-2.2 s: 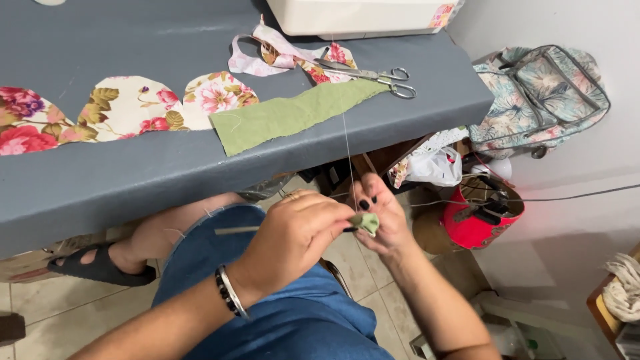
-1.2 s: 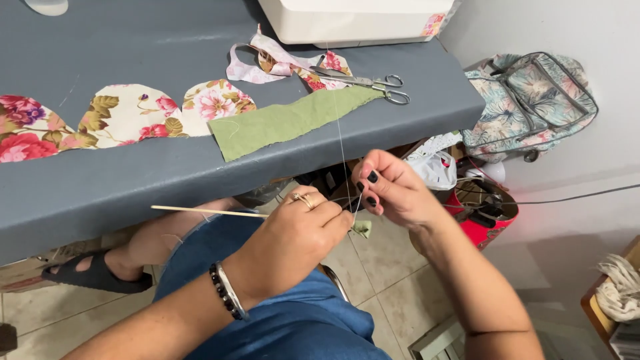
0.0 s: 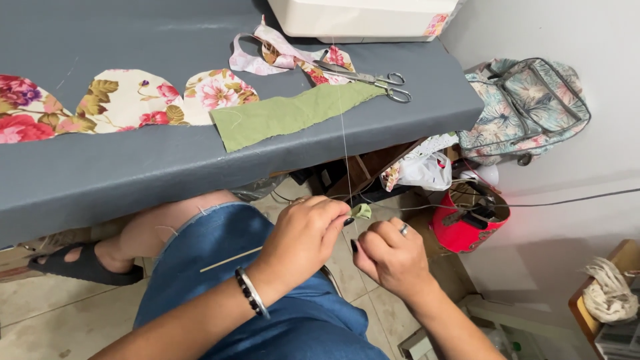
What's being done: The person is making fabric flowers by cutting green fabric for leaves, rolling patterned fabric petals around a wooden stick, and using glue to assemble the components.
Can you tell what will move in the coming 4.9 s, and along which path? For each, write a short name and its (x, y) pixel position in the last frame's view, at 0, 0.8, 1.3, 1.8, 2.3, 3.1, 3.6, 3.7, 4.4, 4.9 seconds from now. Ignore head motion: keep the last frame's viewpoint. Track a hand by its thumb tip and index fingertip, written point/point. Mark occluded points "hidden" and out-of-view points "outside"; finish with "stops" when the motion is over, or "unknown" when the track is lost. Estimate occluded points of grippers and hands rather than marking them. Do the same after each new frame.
wooden stick with green fabric tip: (258, 250) (271, 225) (256, 257) (266, 217) (344, 212) (257, 253) (268, 248) (263, 252) (249, 252) (250, 244)
left hand: (343, 217)/(349, 213) (343, 230)/(357, 228) (340, 215)/(348, 213) (348, 223)/(349, 231) (349, 218)/(351, 213) (340, 217)/(347, 208) (348, 235)/(356, 231) (339, 241)/(348, 240) (333, 227)/(340, 217) (320, 232)/(328, 236)
right hand: (355, 244)/(365, 247) (367, 179)/(373, 198) (344, 257)/(347, 261) (352, 192)/(369, 209) (364, 241)/(356, 251) (362, 228)/(356, 209) (362, 258)/(372, 271) (358, 264)/(372, 273) (356, 234)/(356, 238) (343, 224)/(347, 216)

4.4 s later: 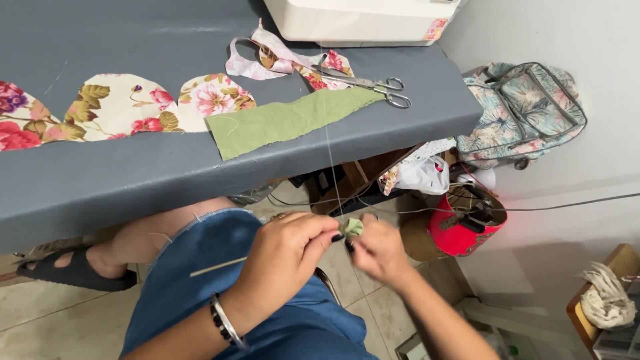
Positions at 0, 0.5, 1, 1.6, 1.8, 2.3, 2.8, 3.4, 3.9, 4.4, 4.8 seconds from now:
wooden stick with green fabric tip: (243, 260) (244, 251) (328, 219) (284, 245) (237, 257) (238, 249) (227, 241) (217, 239) (216, 240) (217, 238) (211, 245)
metal scissors: (365, 83) (365, 83) (365, 83) (365, 83) (365, 83) (365, 83) (363, 82) (396, 85) (376, 219) (358, 212) (357, 208)
thin white thread: (329, 142) (331, 141) (317, 139) (318, 140) (327, 144) (325, 145) (320, 143) (316, 151) (321, 141) (322, 137) (322, 135)
left hand: (330, 235)/(337, 224) (317, 239)/(324, 242) (322, 231)/(328, 220) (316, 238)/(321, 221) (320, 239)/(325, 223) (321, 244)/(332, 237) (307, 235)/(313, 235) (279, 241)/(290, 246) (273, 229)/(284, 237) (280, 232)/(283, 240) (279, 245)/(278, 253)
right hand: (353, 241)/(353, 245) (340, 232)/(344, 224) (356, 225)/(355, 225) (323, 258)/(328, 253) (330, 264)/(332, 260) (326, 259)/(331, 258) (395, 101)/(379, 85) (419, 104)/(424, 91) (392, 240)/(412, 227) (372, 234)/(396, 209) (367, 229)/(392, 220)

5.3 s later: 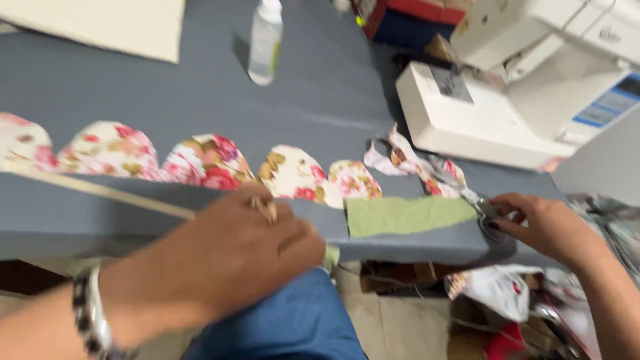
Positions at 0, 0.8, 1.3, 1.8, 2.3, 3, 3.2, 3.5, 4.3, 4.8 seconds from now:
wooden stick with green fabric tip: (170, 210) (188, 114) (193, 126) (192, 133) (195, 133) (189, 131) (181, 131) (186, 130) (197, 119) (233, 101)
left hand: (304, 242)/(298, 253) (255, 168)/(275, 137) (277, 149)/(275, 150) (277, 145)/(275, 152) (280, 146)/(282, 145) (279, 133)/(282, 135) (271, 135)/(283, 132) (274, 131)/(286, 124) (265, 165)/(258, 162) (262, 170)/(249, 172)
right hand: (499, 226)/(492, 208) (314, 160)/(303, 138) (297, 143)/(296, 138) (287, 134)/(288, 137) (286, 130)/(290, 130) (285, 153)/(290, 139) (281, 146)/(290, 138) (289, 139)/(292, 136) (287, 150)/(284, 150) (295, 154)/(288, 148)

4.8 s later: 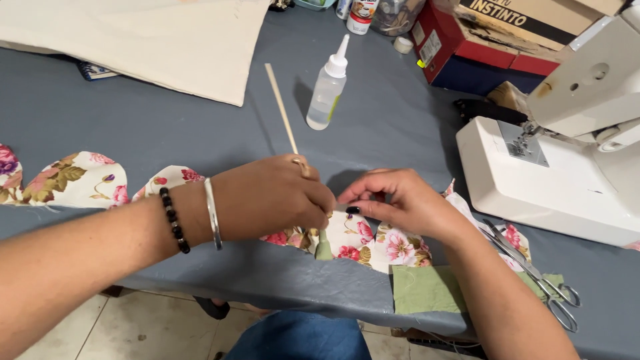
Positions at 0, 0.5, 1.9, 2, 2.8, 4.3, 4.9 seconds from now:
wooden stick with green fabric tip: (295, 152) (348, 217) (295, 249) (293, 248) (283, 242) hidden hidden
left hand: (315, 223)/(302, 225) (310, 273)/(298, 268) (256, 229)/(259, 252) (264, 236)/(270, 253) (251, 231)/(257, 238) (245, 250)/(254, 251) (267, 233)/(267, 234)
right hand: (350, 211)/(343, 204) (354, 238)/(355, 228) (306, 250)/(301, 244) (308, 252)/(311, 248) (278, 261)/(278, 256) (276, 251)/(277, 245) (273, 261)/(270, 253)

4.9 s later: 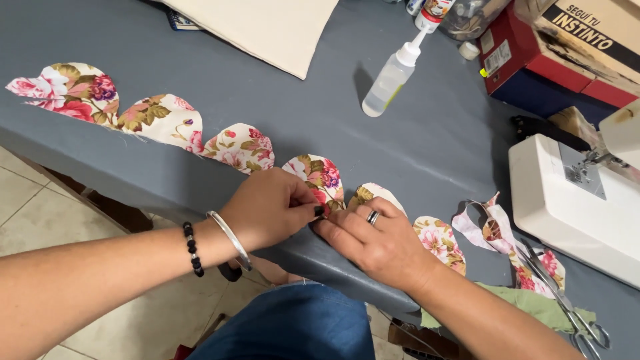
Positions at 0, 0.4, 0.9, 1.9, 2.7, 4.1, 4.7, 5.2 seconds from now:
wooden stick with green fabric tip: hidden (323, 212) (336, 233) (364, 279) (369, 277) hidden (359, 269) (314, 191)
left hand: (315, 208)/(314, 210) (312, 206)/(316, 205) (314, 209)/(316, 210) (301, 209)/(298, 214) (302, 205)/(300, 210) (305, 202)/(303, 207) (303, 202)/(307, 206) (303, 204)/(308, 203)
right hand: (326, 233)/(322, 226) (332, 213)/(333, 209) (325, 202)/(325, 198) (314, 216)/(325, 217) (316, 212)/(320, 212) (315, 212)/(317, 207) (333, 202)/(334, 205) (317, 208)/(324, 208)

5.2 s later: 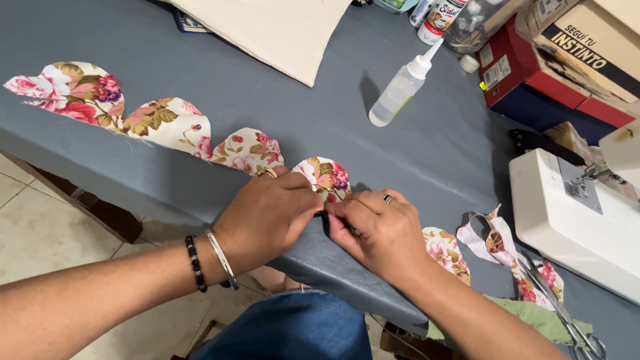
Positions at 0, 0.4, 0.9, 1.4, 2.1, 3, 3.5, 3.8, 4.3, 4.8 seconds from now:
wooden stick with green fabric tip: (325, 198) (402, 288) (324, 198) (401, 288) (344, 222) (343, 222) (388, 267) (327, 204) (391, 271) (326, 197)
right hand: (329, 215)/(335, 215) (331, 219)/(334, 211) (326, 213)/(332, 213) (331, 221)/(337, 217) (325, 217)/(332, 215) (327, 216)/(333, 214) (350, 206)/(356, 208) (331, 216)/(336, 210) (339, 210)/(345, 209) (328, 218)/(336, 214)

